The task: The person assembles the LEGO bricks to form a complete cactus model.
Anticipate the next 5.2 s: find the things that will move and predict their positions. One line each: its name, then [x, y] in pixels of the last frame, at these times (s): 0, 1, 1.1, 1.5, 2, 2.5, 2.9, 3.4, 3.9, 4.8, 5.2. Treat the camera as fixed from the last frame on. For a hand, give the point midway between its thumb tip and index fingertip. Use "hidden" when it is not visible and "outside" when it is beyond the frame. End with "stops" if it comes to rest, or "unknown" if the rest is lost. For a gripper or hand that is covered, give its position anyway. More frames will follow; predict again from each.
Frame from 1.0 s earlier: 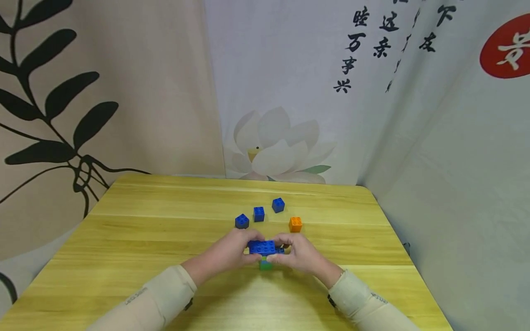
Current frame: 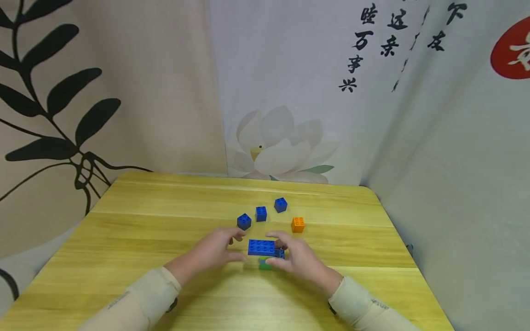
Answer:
small blue square brick: [243, 222] [243, 222] [243, 222] [243, 222] [246, 229] [242, 235] [234, 228] [241, 233] [253, 241] [257, 241] [258, 238]
left hand: [241, 246] [241, 221] [241, 221] [238, 223] [243, 228] [240, 234] [233, 226] [239, 230] [250, 238] [254, 240] [256, 238]

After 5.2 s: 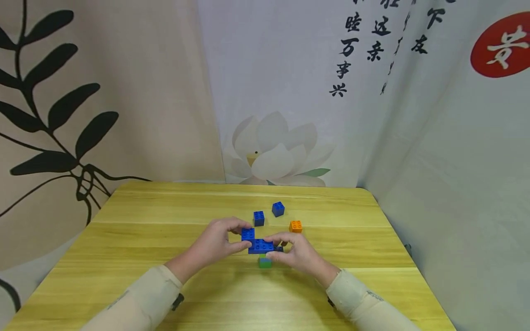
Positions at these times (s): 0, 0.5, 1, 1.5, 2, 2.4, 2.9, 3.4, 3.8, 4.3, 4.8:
right hand: [260, 247] [261, 242] [262, 242] [261, 243] [261, 243] [261, 243] [262, 243] [262, 243] [262, 243] [266, 237] [296, 224]

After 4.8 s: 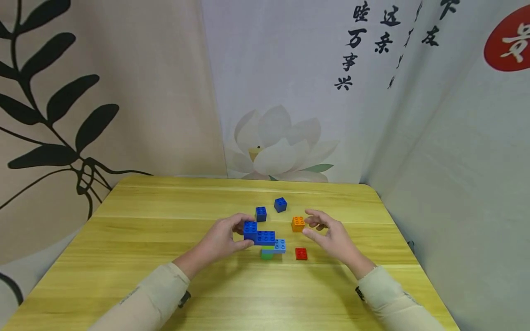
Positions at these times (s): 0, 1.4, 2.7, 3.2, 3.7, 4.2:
flat red square brick: [301, 254] [299, 253] [288, 243] stops
right hand: [298, 221] [293, 255] [281, 245] stops

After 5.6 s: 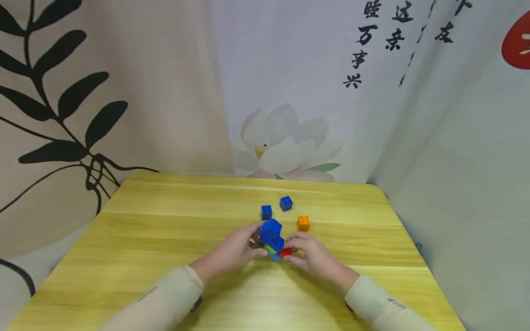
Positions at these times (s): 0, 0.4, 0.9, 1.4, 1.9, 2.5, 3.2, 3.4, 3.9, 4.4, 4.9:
LEGO cactus assembly with green base: [272, 243] [265, 241] stops
small blue square brick: [271, 229] [256, 225] [246, 225] stops
left hand: [263, 240] [261, 237] [254, 235] stops
right hand: [277, 255] [275, 253] [272, 250] [273, 247] [273, 248] [271, 251] [271, 250] [271, 250] [275, 244] [306, 216] [303, 218]

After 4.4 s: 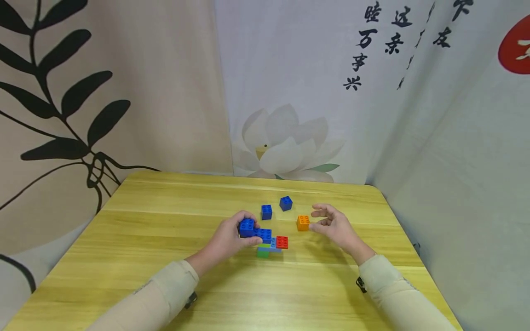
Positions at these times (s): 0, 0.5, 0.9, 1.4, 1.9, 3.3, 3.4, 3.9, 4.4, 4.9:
orange square brick: [303, 222] [303, 222] [303, 223] [301, 224] [298, 230] [290, 236] stops
right hand: [305, 215] [302, 218] [298, 221] [296, 222] [293, 230] [284, 234] stops

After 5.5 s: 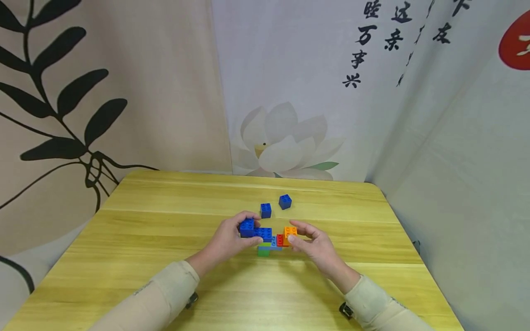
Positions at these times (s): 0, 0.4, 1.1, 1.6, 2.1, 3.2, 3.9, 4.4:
small blue square brick: [285, 201] [285, 201] [285, 201] [285, 201] [286, 204] [287, 213] [268, 225] [267, 228]
right hand: [285, 230] [292, 223] [292, 202] [280, 199] [279, 202] [281, 212] [262, 225] [262, 229]

